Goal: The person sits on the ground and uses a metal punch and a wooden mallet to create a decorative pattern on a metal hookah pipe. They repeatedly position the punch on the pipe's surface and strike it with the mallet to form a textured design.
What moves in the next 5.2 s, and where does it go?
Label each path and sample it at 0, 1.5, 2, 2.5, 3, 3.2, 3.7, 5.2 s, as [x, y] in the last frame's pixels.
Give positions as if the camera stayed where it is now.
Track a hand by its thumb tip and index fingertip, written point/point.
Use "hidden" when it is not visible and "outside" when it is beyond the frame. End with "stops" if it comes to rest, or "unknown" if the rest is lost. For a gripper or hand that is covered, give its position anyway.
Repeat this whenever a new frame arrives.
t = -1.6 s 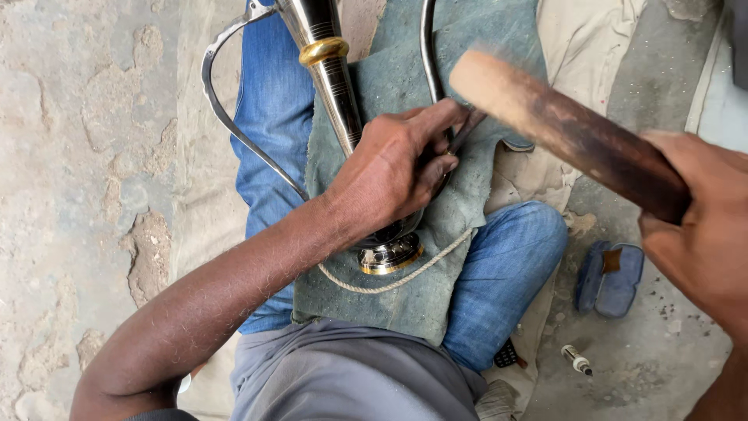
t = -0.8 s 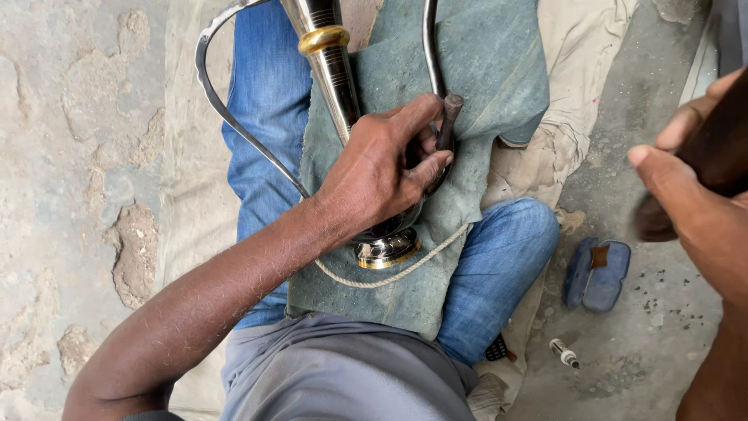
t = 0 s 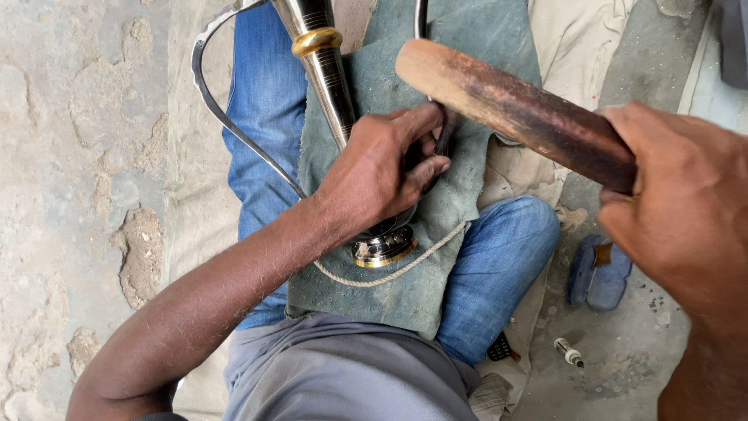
wooden mallet stick: [538, 123] [556, 247] [662, 182] [577, 160] [577, 136] [585, 136] [625, 138] [667, 132]
metal punch: [445, 133] [495, 202] [473, 129] [467, 136] [456, 132] [452, 133] [422, 87] [466, 121]
left hand: [445, 165]/[433, 140] [476, 184]/[506, 191] [453, 155]/[472, 118] [446, 158]/[470, 119] [443, 162]/[445, 132] [440, 166]/[441, 133] [437, 133]/[424, 108] [442, 147]/[468, 99]
right hand: [608, 164]/[604, 128] [493, 265]/[512, 257] [571, 228]/[620, 183] [582, 207]/[591, 146] [604, 192]/[608, 134] [620, 196]/[626, 147] [603, 206]/[625, 174] [598, 179]/[634, 126]

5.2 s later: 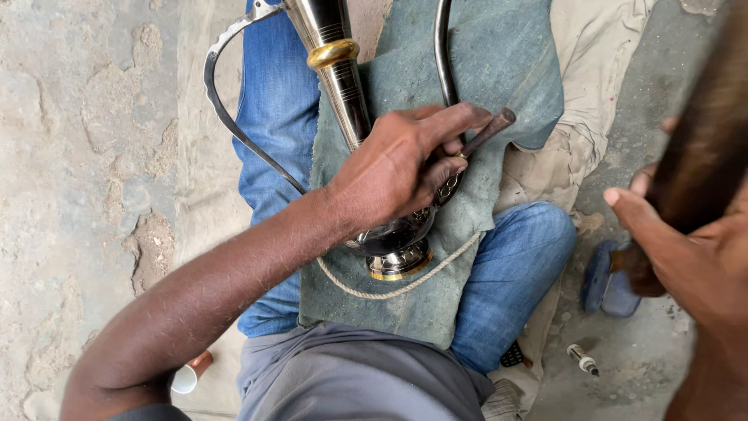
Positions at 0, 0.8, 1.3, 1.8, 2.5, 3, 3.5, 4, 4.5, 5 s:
wooden mallet stick: [699, 146] [694, 120] [644, 217] [609, 267] [592, 246] [634, 170] [698, 241] [669, 244] [640, 335] [506, 314]
metal punch: [486, 133] [477, 129] [507, 153] [511, 197] [506, 186] [483, 142] [494, 154] [507, 171] [503, 203] [244, 142]
left hand: [461, 159]/[490, 112] [460, 162]/[476, 124] [467, 173]/[516, 136] [491, 179]/[534, 179] [481, 189]/[529, 165] [458, 172]/[479, 132] [468, 179]/[503, 135] [476, 182]/[519, 148] [474, 193]/[524, 193] [276, 162]/[251, 137]
right hand: [623, 193]/[663, 139] [652, 182]/[678, 137] [587, 272]/[618, 241] [544, 284]/[569, 280] [559, 290]/[584, 286] [623, 224]/[652, 179] [625, 233]/[666, 203] [577, 274]/[605, 258] [563, 298]/[585, 297] [495, 309]/[523, 280]

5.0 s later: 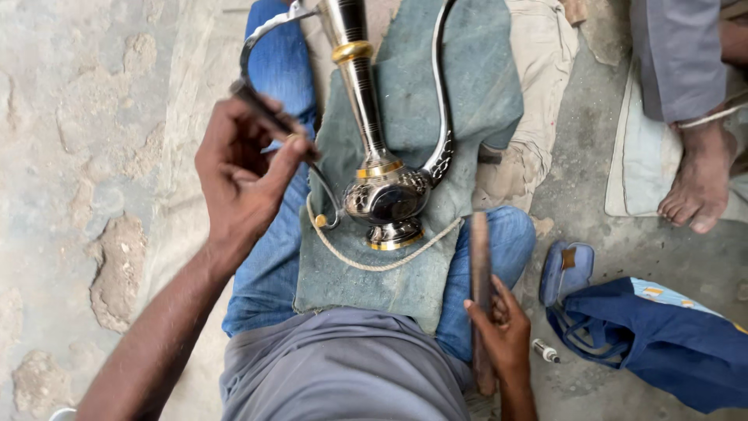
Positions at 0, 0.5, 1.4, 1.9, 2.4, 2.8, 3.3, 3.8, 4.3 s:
wooden mallet stick: [480, 298] [450, 293] stops
metal punch: [271, 119] [308, 179] [314, 218] hidden hidden hidden [266, 124] [371, 153] [309, 138]
ornate metal hookah pot with spout and handle: [374, 140] [370, 131] [412, 150] [412, 150] [412, 150] [412, 150] [412, 150] [412, 150] [401, 153]
thin off-white rope: [383, 268] [383, 268] [382, 258] [378, 232] [390, 163] [393, 174] stops
left hand: [296, 139]/[278, 115] [333, 181]/[328, 165] [333, 228]/[325, 209] [308, 220]/[307, 205] [319, 110]/[318, 107] [342, 75]/[339, 88] [284, 125]/[284, 112] [379, 177]/[374, 169] [325, 155]/[324, 151]
right hand: [470, 299]/[491, 273] [477, 180]/[474, 164] [458, 260]/[462, 234] [454, 232]/[455, 218] [450, 220]/[458, 202] [437, 234]/[441, 217] [442, 236]/[438, 219] [442, 198]/[447, 182] [445, 181]/[439, 188]

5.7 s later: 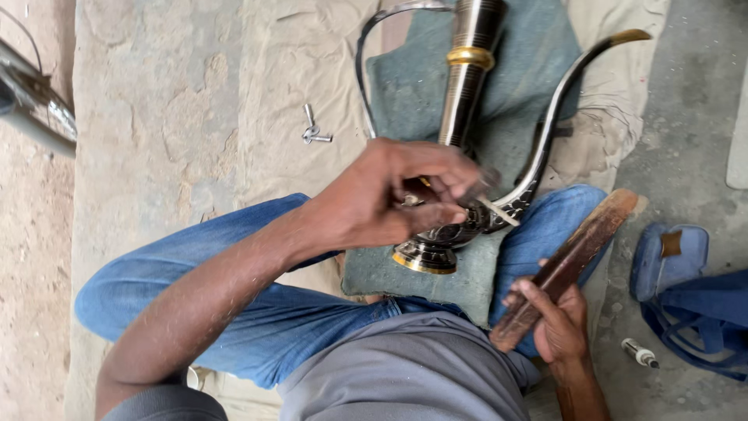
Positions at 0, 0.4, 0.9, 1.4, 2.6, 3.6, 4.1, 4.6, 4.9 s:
wooden mallet stick: [565, 269] [658, 260] [600, 170] [617, 233] [594, 169] [664, 346] [593, 278] [606, 284] [644, 311]
metal punch: [477, 189] [499, 212] [465, 178] [486, 210] [468, 187] [504, 256] [515, 222] [511, 235] [507, 249]
left hand: [463, 216]/[480, 188] [480, 230]/[536, 191] [452, 211]/[463, 165] [459, 225]/[498, 193] [452, 218]/[463, 172] [486, 221]/[525, 237] [486, 223]/[528, 216] [482, 231]/[533, 225] [492, 225]/[535, 238]
right hand: [526, 280]/[539, 256] [565, 295]/[599, 270] [629, 237]/[653, 213] [628, 279]/[660, 270] [632, 239]/[639, 212] [546, 304]/[568, 313] [534, 296]/[557, 282] [542, 313]/[576, 304] [541, 307]/[566, 312]

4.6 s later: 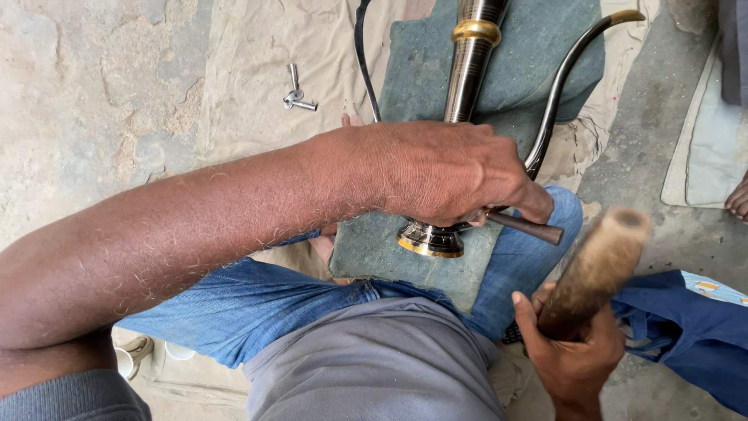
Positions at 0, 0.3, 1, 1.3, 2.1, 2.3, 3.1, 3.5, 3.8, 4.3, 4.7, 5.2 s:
wooden mallet stick: [590, 278] [621, 304] [682, 193] [702, 103] [544, 132] [677, 138] [611, 279] [641, 301] [620, 213] [623, 126] [615, 138] [730, 181]
metal punch: [524, 227] [515, 240] [503, 177] [474, 157] [425, 168] [413, 120] [538, 225] [537, 227] [533, 191] [501, 147] [488, 143] [455, 142]
left hand: [494, 221]/[546, 220] [505, 216]/[543, 232] [470, 196]/[508, 159] [455, 193]/[472, 140] [439, 195]/[421, 158] [439, 167]/[424, 129] [507, 212]/[565, 212] [525, 192]/[562, 205] [491, 162]/[543, 165] [463, 180]/[495, 132] [466, 182]/[485, 133] [461, 181]/[446, 147]
right hand: [519, 302]/[552, 295] [518, 296]/[542, 302] [591, 252]/[645, 210] [623, 192]/[632, 150] [598, 165]/[579, 87] [589, 195]/[656, 128] [533, 286]/[560, 284] [552, 278]/[580, 272] [574, 269]/[600, 248] [616, 196]/[639, 175] [603, 185]/[631, 150] [644, 166]/[658, 177]

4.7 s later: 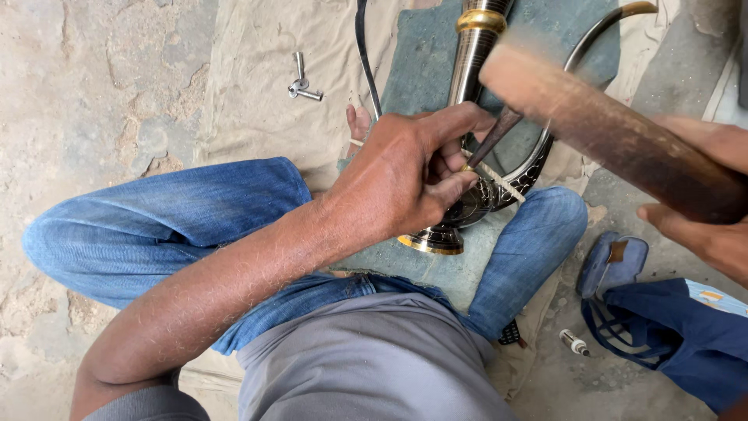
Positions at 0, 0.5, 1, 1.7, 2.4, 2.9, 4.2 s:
wooden mallet stick: [625, 140] [744, 190] [647, 37] [650, 75] [699, 189] [668, 316] [688, 83]
metal punch: [492, 139] [458, 137] [444, 136] [480, 136] [521, 169] [531, 225] [448, 158]
left hand: [467, 179]/[489, 129] [462, 178]/[448, 142] [460, 179]/[440, 147] [475, 185]/[480, 133] [487, 199]/[523, 156] [495, 209]/[556, 210] [462, 195]/[447, 164]
right hand: [610, 188]/[641, 154] [654, 171]/[669, 183] [638, 122]/[648, 70] [638, 170]/[643, 112] [650, 253]/[679, 239] [576, 283]/[597, 289] [683, 177]/[689, 145]

